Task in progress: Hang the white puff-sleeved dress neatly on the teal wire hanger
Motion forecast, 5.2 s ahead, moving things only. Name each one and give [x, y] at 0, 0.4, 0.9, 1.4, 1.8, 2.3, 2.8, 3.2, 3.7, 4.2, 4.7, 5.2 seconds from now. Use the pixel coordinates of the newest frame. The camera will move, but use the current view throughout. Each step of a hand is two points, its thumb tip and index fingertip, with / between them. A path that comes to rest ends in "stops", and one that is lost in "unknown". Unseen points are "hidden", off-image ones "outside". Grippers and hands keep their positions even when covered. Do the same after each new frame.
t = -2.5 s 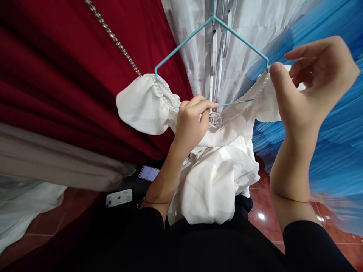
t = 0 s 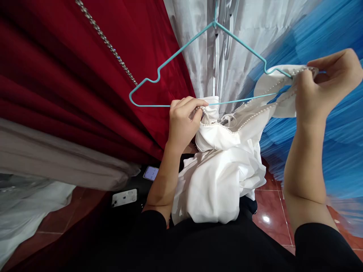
white puff-sleeved dress: [218, 160] [217, 160] [213, 159] [209, 158] [207, 159] [208, 158] [211, 158] [214, 154] [215, 155] [209, 154] [210, 154] [213, 157]
left hand: [198, 109]/[207, 108] [198, 107]/[207, 107] [201, 110]/[211, 110] [136, 106]/[124, 100] [100, 106]/[80, 89] [153, 89]/[143, 39] [203, 109]/[219, 109] [201, 112]/[219, 109] [200, 110]/[217, 106] [180, 99]/[181, 86] [124, 89]/[116, 85] [196, 113]/[206, 110]
right hand: [303, 70]/[307, 71] [248, 123]/[249, 122] [231, 106]/[227, 104] [234, 106]/[230, 106] [235, 107]/[231, 107] [233, 108]/[230, 109] [237, 113]/[239, 110] [312, 81]/[317, 90] [260, 77]/[264, 75] [215, 111]/[208, 108] [214, 113]/[206, 108] [213, 116]/[203, 106]

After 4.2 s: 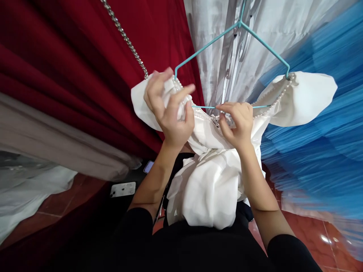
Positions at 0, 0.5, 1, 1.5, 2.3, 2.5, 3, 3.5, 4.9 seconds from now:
white puff-sleeved dress: [213, 157] [213, 157] [217, 161] [218, 161] [218, 164] [219, 163] [214, 163] [211, 159] [214, 157]
left hand: [190, 98]/[192, 85] [135, 82]/[127, 78] [204, 114]/[214, 111] [203, 108]/[210, 108] [205, 108]/[214, 108] [205, 108]/[214, 106] [182, 117]/[180, 113] [145, 57]/[129, 60] [215, 108]/[223, 111]
right hand: [224, 114]/[216, 109] [222, 116]/[215, 109] [221, 118]/[212, 107] [276, 85]/[278, 71] [249, 123]/[245, 120] [242, 108]/[237, 102] [242, 111]/[235, 107] [243, 113]/[236, 108] unknown

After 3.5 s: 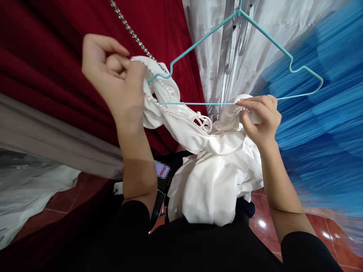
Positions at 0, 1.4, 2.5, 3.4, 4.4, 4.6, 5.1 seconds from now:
white puff-sleeved dress: [211, 157] [214, 155] [214, 155] [219, 157] [217, 160] stops
left hand: [141, 52]/[125, 56] [214, 105]/[223, 108] [164, 72]/[154, 68] [201, 104]/[206, 103] [198, 107]/[207, 106] [199, 106]/[209, 106] [188, 118]/[192, 113]

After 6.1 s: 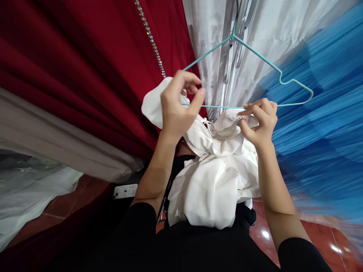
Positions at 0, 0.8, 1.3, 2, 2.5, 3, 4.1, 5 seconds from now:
left hand: [206, 85]/[201, 82] [212, 114]/[229, 112] [211, 111]/[223, 109] [166, 80]/[158, 66] [175, 110]/[170, 110] [201, 114]/[209, 105] [198, 111]/[206, 112] [163, 114]/[160, 112]
right hand: [240, 116]/[241, 116] [338, 84]/[339, 83] [236, 107]/[232, 105] [231, 115]/[222, 110] [229, 117]/[217, 109] [226, 121]/[218, 112] [273, 113]/[274, 116] [238, 111]/[238, 109]

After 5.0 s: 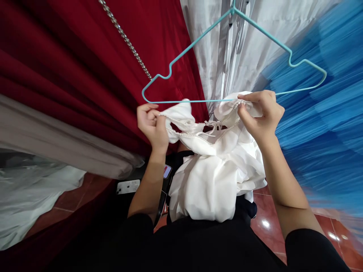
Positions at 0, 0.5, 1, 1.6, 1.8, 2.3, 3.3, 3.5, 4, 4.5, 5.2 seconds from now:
white puff-sleeved dress: [214, 159] [213, 156] [214, 157] [216, 153] [215, 153] [214, 154] [212, 153] [214, 153] [217, 158] [220, 158] [221, 161]
teal wire hanger: [233, 59] [232, 61] [233, 62] [228, 62] [227, 63] [229, 62] [233, 60] [225, 60] [227, 62] [224, 61] [232, 62]
left hand: [159, 110]/[156, 107] [166, 47]/[156, 52] [216, 106]/[231, 107] [211, 106]/[227, 110] [210, 107]/[226, 110] [214, 106]/[228, 108] [150, 98]/[148, 95] [165, 109]/[168, 104] [208, 105]/[219, 104] [209, 104]/[214, 107] [217, 105]/[225, 106]
right hand: [239, 104]/[238, 101] [239, 104]/[239, 104] [241, 112]/[243, 110] [353, 70]/[360, 80] [311, 57]/[322, 64] [225, 107]/[225, 89] [232, 106]/[223, 102] [229, 109]/[218, 103] [235, 109]/[227, 103] [314, 68]/[310, 59] [246, 112]/[238, 105]

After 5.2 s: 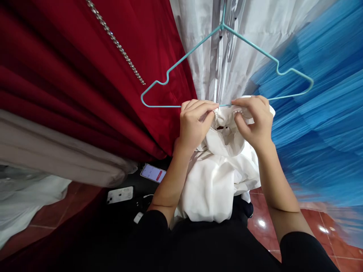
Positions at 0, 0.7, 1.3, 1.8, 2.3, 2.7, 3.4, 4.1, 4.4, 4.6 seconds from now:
white puff-sleeved dress: [217, 162] [208, 158] [211, 159] [215, 155] [213, 155] [214, 155] [211, 153] [211, 157] [213, 158] [213, 159]
left hand: [211, 109]/[218, 110] [130, 76]/[117, 85] [218, 105]/[223, 106] [214, 109]/[224, 114] [210, 108]/[221, 112] [211, 109]/[221, 113] [178, 94]/[172, 89] [172, 116]/[174, 113] [201, 109]/[208, 106] [200, 108]/[207, 107]
right hand: [238, 115]/[230, 108] [241, 111]/[232, 112] [239, 111]/[231, 111] [323, 97]/[335, 86] [313, 81]/[322, 74] [275, 72]/[287, 63] [221, 112]/[214, 106] [224, 113]/[213, 106] [223, 116]/[213, 109] [245, 100]/[244, 88]

